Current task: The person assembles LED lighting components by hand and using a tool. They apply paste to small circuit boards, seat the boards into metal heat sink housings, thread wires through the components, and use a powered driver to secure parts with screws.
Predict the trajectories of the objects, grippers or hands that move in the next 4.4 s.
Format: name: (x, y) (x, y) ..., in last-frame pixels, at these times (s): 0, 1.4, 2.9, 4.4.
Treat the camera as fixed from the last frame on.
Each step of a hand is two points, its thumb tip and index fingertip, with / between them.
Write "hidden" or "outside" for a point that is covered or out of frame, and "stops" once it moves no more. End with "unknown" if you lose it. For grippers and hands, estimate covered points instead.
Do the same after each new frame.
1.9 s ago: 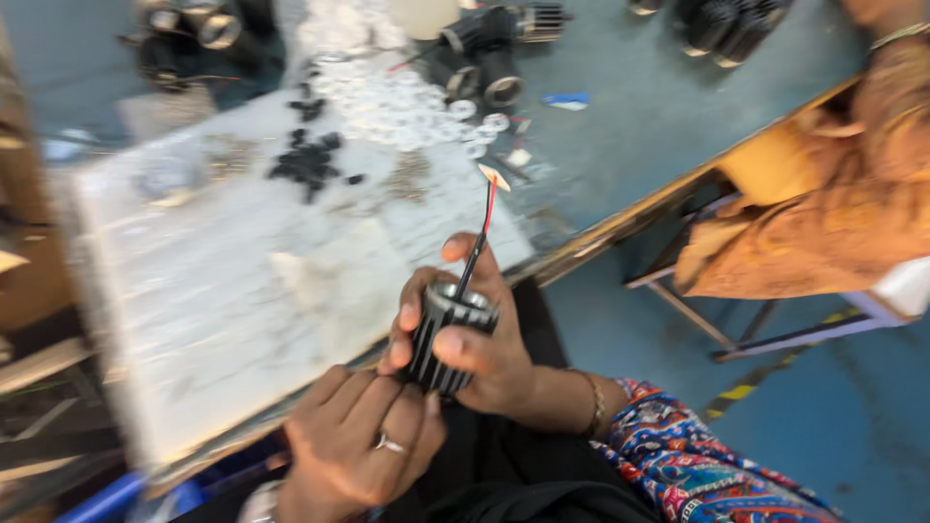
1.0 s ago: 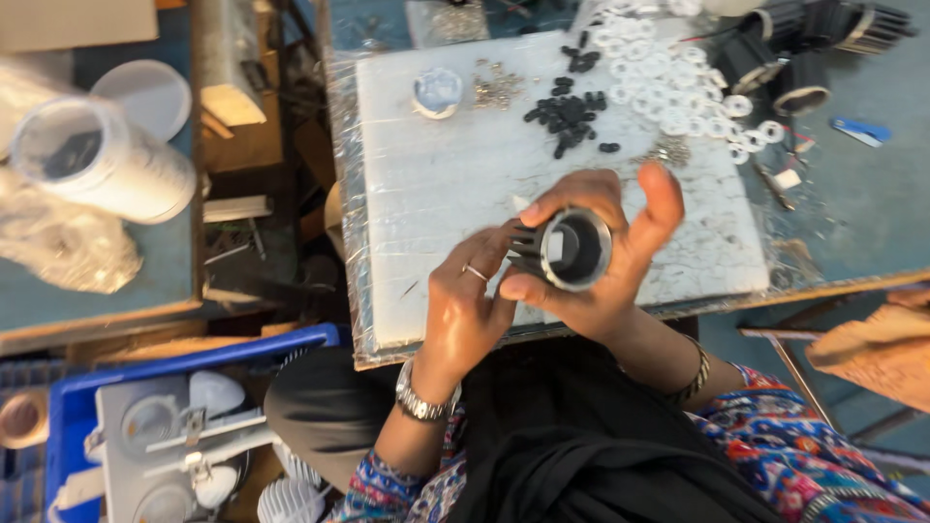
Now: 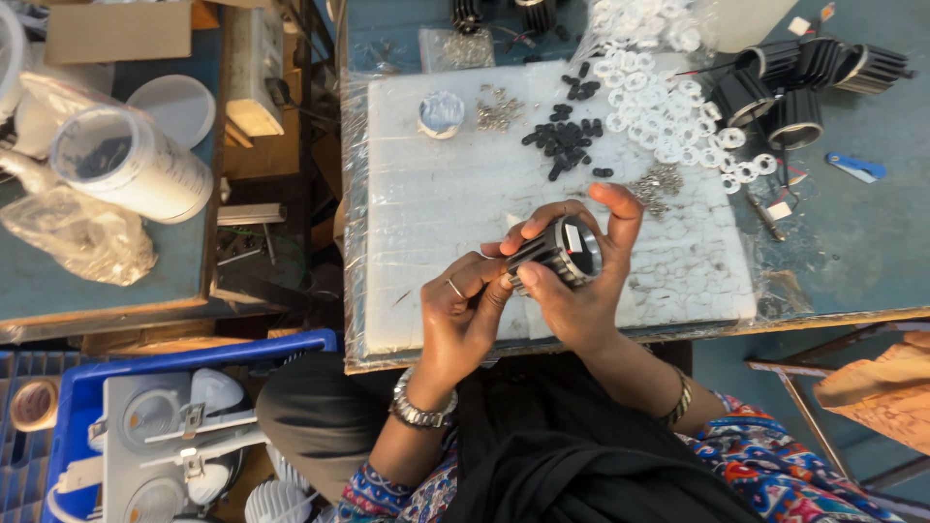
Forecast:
black finned heat sink housing: (554, 253) (522, 245) (474, 260) (477, 271)
small LED board with wires: (574, 238) (542, 203) (489, 212) (495, 277)
left hand: (516, 277)/(513, 264) (526, 281)/(488, 210) (481, 260)/(467, 223) (492, 285)/(484, 287)
right hand: (521, 265)/(590, 188) (529, 270)/(556, 181) (484, 225)/(487, 171) (599, 143)/(593, 126)

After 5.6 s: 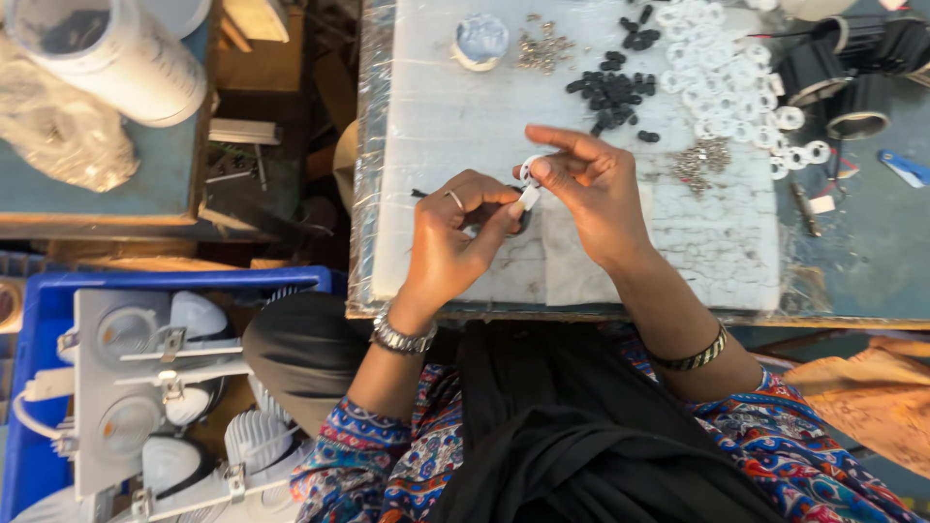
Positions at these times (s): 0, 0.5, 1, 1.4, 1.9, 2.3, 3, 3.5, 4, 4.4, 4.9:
black finned heat sink housing: (516, 212) (511, 213) (515, 217) (515, 217) (518, 223) (524, 227) (509, 230) (510, 221) (505, 222) (504, 224) (495, 232)
small LED board with wires: (527, 198) (522, 190) (527, 197) (525, 191) (530, 190) (531, 192) (515, 189) (514, 190) (519, 188) (518, 189) (517, 216)
white plastic holder ring: (533, 170) (518, 179) (525, 189) (526, 189) (531, 189) (531, 190) (515, 189) (514, 190) (519, 187) (518, 189) (517, 216)
left hand: (518, 208)/(517, 200) (516, 200)/(508, 189) (517, 201)/(508, 198) (517, 193)/(508, 191) (527, 195)/(519, 191) (528, 198)/(517, 198) (505, 189)/(503, 200) (506, 186)/(507, 200) (518, 194)/(505, 193) (521, 201)/(509, 198) (509, 238)/(505, 223)
right hand: (537, 163)/(533, 149) (535, 171)/(519, 168) (539, 182)/(524, 178) (527, 210)/(522, 176) (534, 205)/(533, 176) (532, 198)/(529, 183) (515, 211)/(510, 179) (525, 194)/(523, 167) (523, 192)/(519, 182) (525, 193)/(516, 182) (521, 218)/(514, 207)

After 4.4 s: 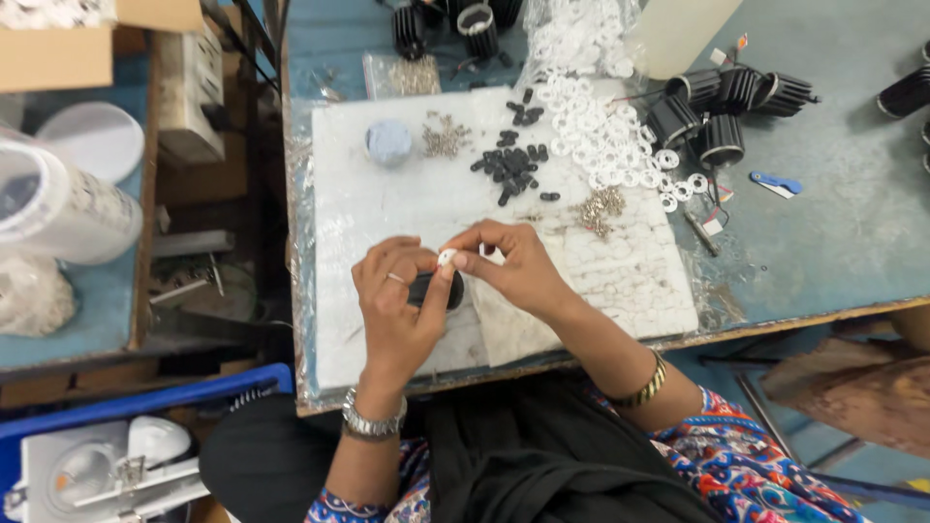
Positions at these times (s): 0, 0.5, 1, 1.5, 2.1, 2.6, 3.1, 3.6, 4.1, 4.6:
black finned heat sink housing: (437, 289) (433, 298) (412, 345) (420, 349) (415, 335) (410, 323) (421, 282) (446, 301) (437, 314) (441, 318)
small LED board with wires: (448, 259) (450, 281) (460, 344) (464, 353) (471, 366) (447, 298) hidden hidden hidden hidden
white plastic holder ring: (448, 259) (450, 281) (477, 341) (482, 350) (490, 363) (447, 297) hidden hidden hidden hidden
left hand: (449, 268)/(439, 267) (447, 302)/(441, 289) (429, 358)/(438, 333) (438, 363)/(437, 346) (444, 376)/(446, 353) (408, 300)/(416, 291) (430, 255)/(430, 249) (485, 301)/(489, 276) (478, 312)/(476, 301) (484, 310)/(479, 300)
right hand: (455, 261)/(448, 253) (453, 283)/(447, 274) (487, 351)/(474, 343) (496, 360)/(480, 354) (502, 373)/(487, 369) (480, 308)/(467, 303) (455, 267)/(447, 245) (503, 294)/(509, 272) (502, 305)/(498, 276) (501, 309)/(501, 281)

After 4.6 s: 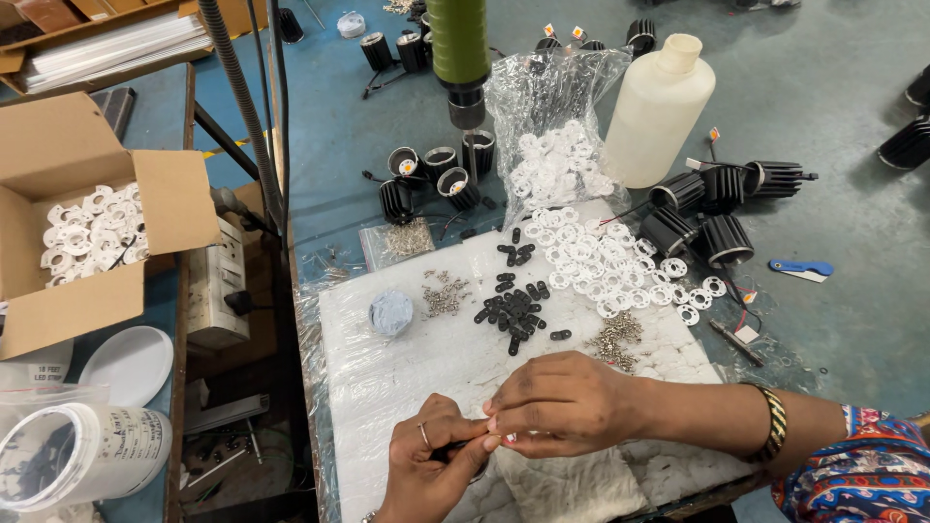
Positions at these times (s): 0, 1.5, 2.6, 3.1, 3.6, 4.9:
left hand: (496, 438)/(490, 428) (505, 457)/(499, 448) (516, 520)/(500, 518) unknown
right hand: (506, 447)/(497, 424) (513, 461)/(507, 437) outside outside outside (807, 463)/(781, 433)

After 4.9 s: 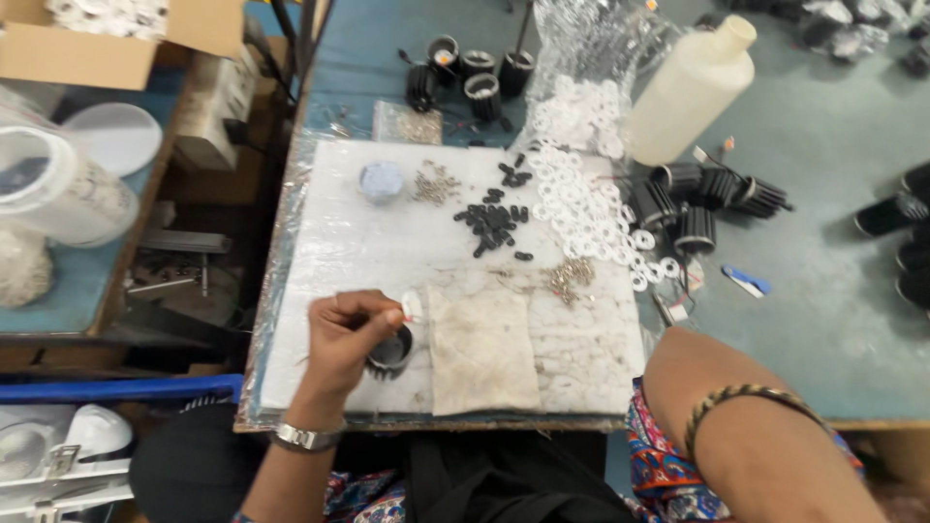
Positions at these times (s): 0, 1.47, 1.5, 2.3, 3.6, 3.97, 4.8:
black finned heat sink housing: (387, 350) (366, 282) (366, 282) (368, 283) (374, 280) (375, 280) (417, 342)
small LED board with wires: (411, 305) (348, 208) (348, 208) (349, 211) (352, 207) (347, 207) (395, 248)
white plastic holder ring: (411, 304) (348, 207) (348, 207) (349, 209) (353, 206) (347, 206) (395, 247)
small paste applicator stick: hidden (383, 185) (383, 185) (402, 175) (396, 180) (396, 186) (507, 237)
left hand: (396, 318)/(395, 317) (342, 219)/(350, 223) (342, 219)/(350, 224) (346, 224)/(349, 232) (346, 218)/(348, 228) (345, 217)/(350, 225) (382, 254)/(382, 278)
right hand: (698, 406)/(686, 385) (390, 188)/(395, 185) (390, 186)/(396, 183) (408, 165)/(415, 166) (404, 178)/(412, 182) (399, 186)/(400, 188) (516, 267)/(507, 249)

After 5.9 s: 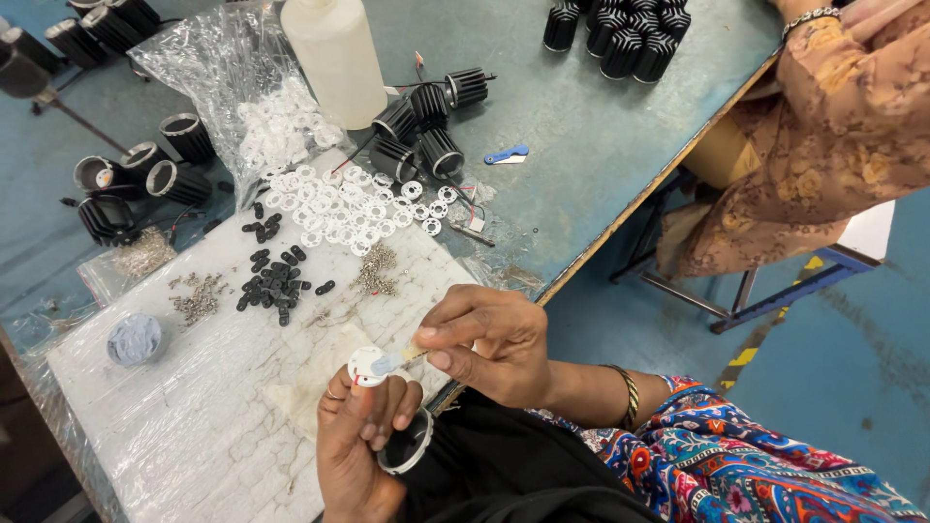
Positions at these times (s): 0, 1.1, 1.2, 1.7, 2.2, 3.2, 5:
black finned heat sink housing: (408, 445) (401, 455) (400, 452) (390, 444) (388, 431) (351, 444) hidden
small LED board with wires: (368, 366) (353, 355) (351, 353) (353, 354) (354, 354) (285, 377) hidden
white plastic holder ring: (368, 366) (353, 355) (351, 353) (353, 354) (354, 354) (285, 377) hidden
small paste applicator stick: (401, 357) (374, 339) (376, 341) (370, 342) (368, 352) (293, 370) hidden
left hand: (356, 375)/(372, 401) (346, 374)/(352, 399) (343, 371)/(353, 390) (339, 372)/(358, 371) (340, 372)/(355, 365) (281, 392)/(292, 388) unknown
right hand: (435, 358)/(427, 341) (395, 337)/(392, 325) (392, 340)/(390, 327) (390, 340)/(387, 330) (387, 359)/(372, 350) (314, 338)/(300, 349) (858, 106)/(846, 102)

